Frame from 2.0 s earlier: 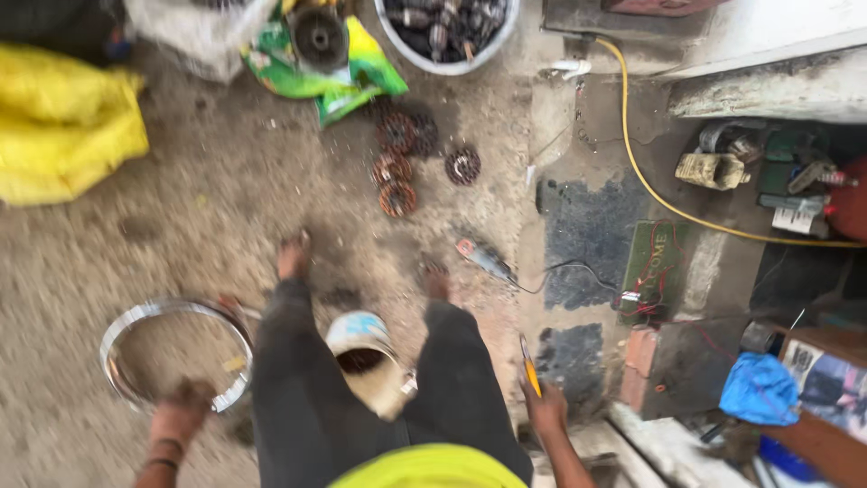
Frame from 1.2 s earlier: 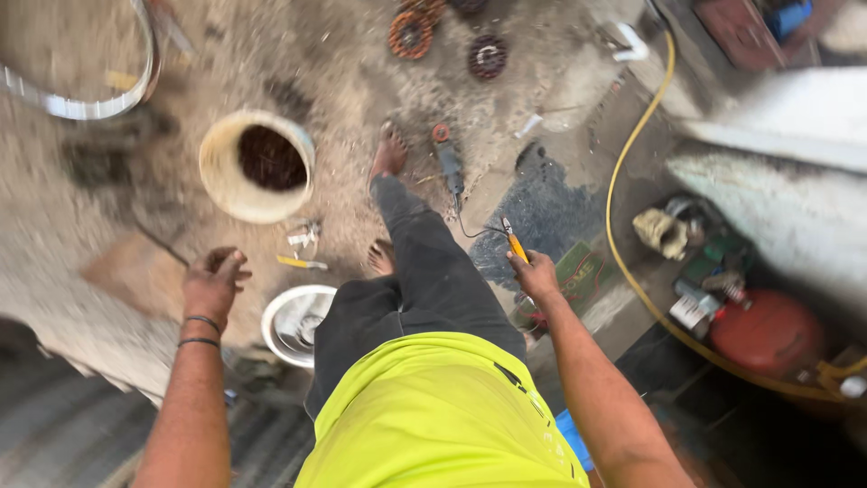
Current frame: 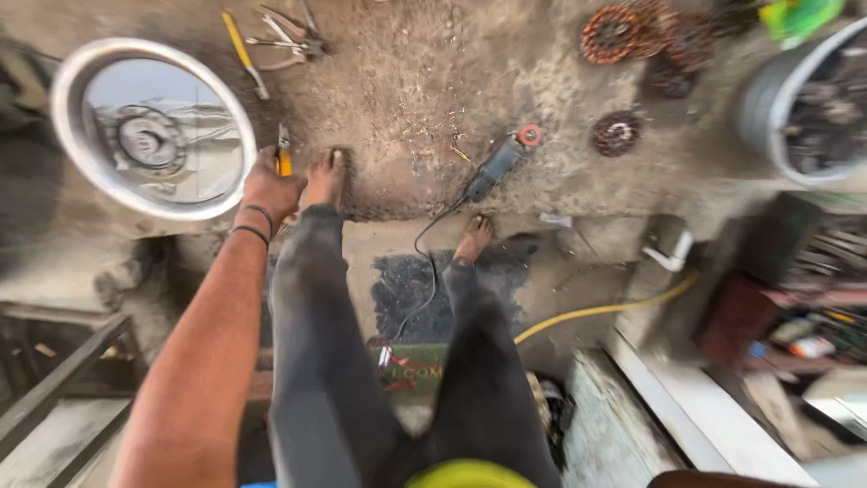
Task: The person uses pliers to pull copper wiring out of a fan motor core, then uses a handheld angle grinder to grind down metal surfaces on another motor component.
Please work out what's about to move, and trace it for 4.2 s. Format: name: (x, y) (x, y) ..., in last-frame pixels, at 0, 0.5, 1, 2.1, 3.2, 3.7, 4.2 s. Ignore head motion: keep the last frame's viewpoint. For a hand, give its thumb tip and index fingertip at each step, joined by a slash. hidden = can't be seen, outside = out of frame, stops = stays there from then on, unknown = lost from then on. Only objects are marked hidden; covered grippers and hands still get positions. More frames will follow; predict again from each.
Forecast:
yellow-handled pliers: (283, 153) (359, 143) hidden hidden hidden hidden (325, 128)
grey angle grinder with orange disc: (499, 164) (499, 164) (499, 164) (499, 164) (488, 278) (464, 288) (487, 241)
left hand: (307, 168)/(283, 143) (349, 156)/(339, 136) (332, 208)/(306, 188) (437, 242)/(427, 226) (486, 328)/(459, 301) (461, 335)/(440, 308) (455, 283)/(467, 256)
right hand: (670, 313)/(666, 293) (602, 211)/(607, 209) (569, 190)/(582, 180) (446, 151)/(455, 141) (484, 283)/(475, 273) (457, 288)/(458, 282) (491, 234)/(491, 218)

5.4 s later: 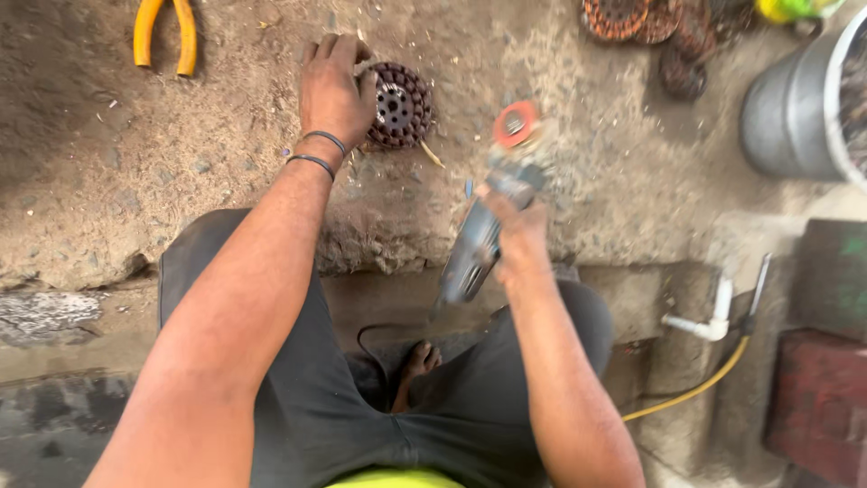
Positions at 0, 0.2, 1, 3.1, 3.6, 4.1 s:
grey angle grinder with orange disc: (489, 217) (468, 226) (456, 218) (472, 200) (472, 206) (478, 208)
dark copper-wound fan motor core: (392, 104) (388, 104) (379, 108) (375, 112) (378, 112) (379, 118)
left hand: (369, 72)/(365, 56) (384, 100)/(374, 71) (398, 102)/(391, 73) (390, 84)/(396, 65) (394, 95)/(393, 79) (390, 91)/(395, 83)
right hand: (480, 191)/(487, 186) (449, 215)/(466, 198) (441, 207)/(456, 198) (451, 192)/(476, 182) (455, 204)/(474, 185) (462, 197)/(481, 186)

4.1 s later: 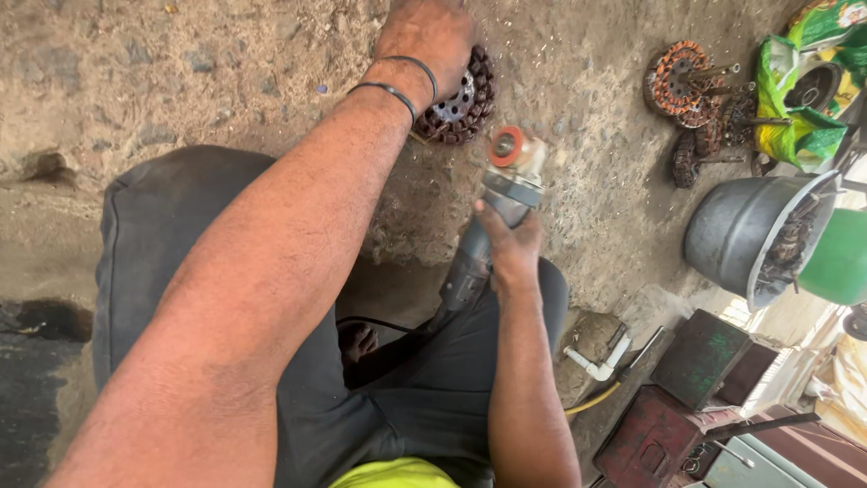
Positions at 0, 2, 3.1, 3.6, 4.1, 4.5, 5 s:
grey angle grinder with orange disc: (490, 224) (474, 211) (463, 231) (463, 228) (471, 212) (477, 220) (461, 230)
right hand: (478, 206)/(496, 198) (458, 193)/(474, 187) (447, 215)/(467, 208) (444, 212)/(472, 207) (452, 199)/(487, 196) (463, 203)/(483, 194) (445, 217)/(465, 209)

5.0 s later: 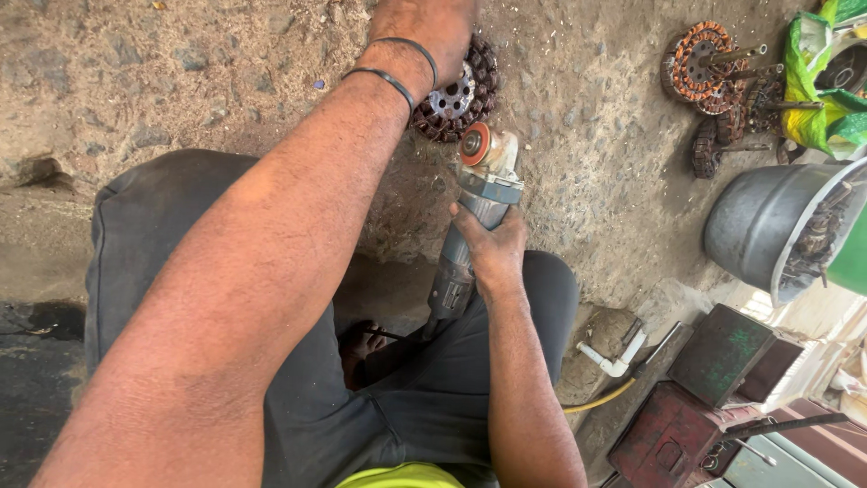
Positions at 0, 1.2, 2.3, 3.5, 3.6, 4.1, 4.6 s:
grey angle grinder with orange disc: (470, 224) (478, 217) (466, 227) (474, 212) (476, 209) (471, 210) (470, 193)
dark copper-wound fan motor core: (454, 89) (458, 90) (448, 89) (448, 90) (448, 90) (444, 89) (491, 94)
left hand: (446, 41)/(451, 25) (464, 1)/(466, 8) (445, 61)/(460, 19) unknown
right hand: (453, 211)/(473, 202) (459, 202)/(490, 197) (447, 211)/(468, 206) (452, 193)/(490, 188) (451, 185)/(489, 182) (452, 193)/(472, 187) (456, 174)/(470, 168)

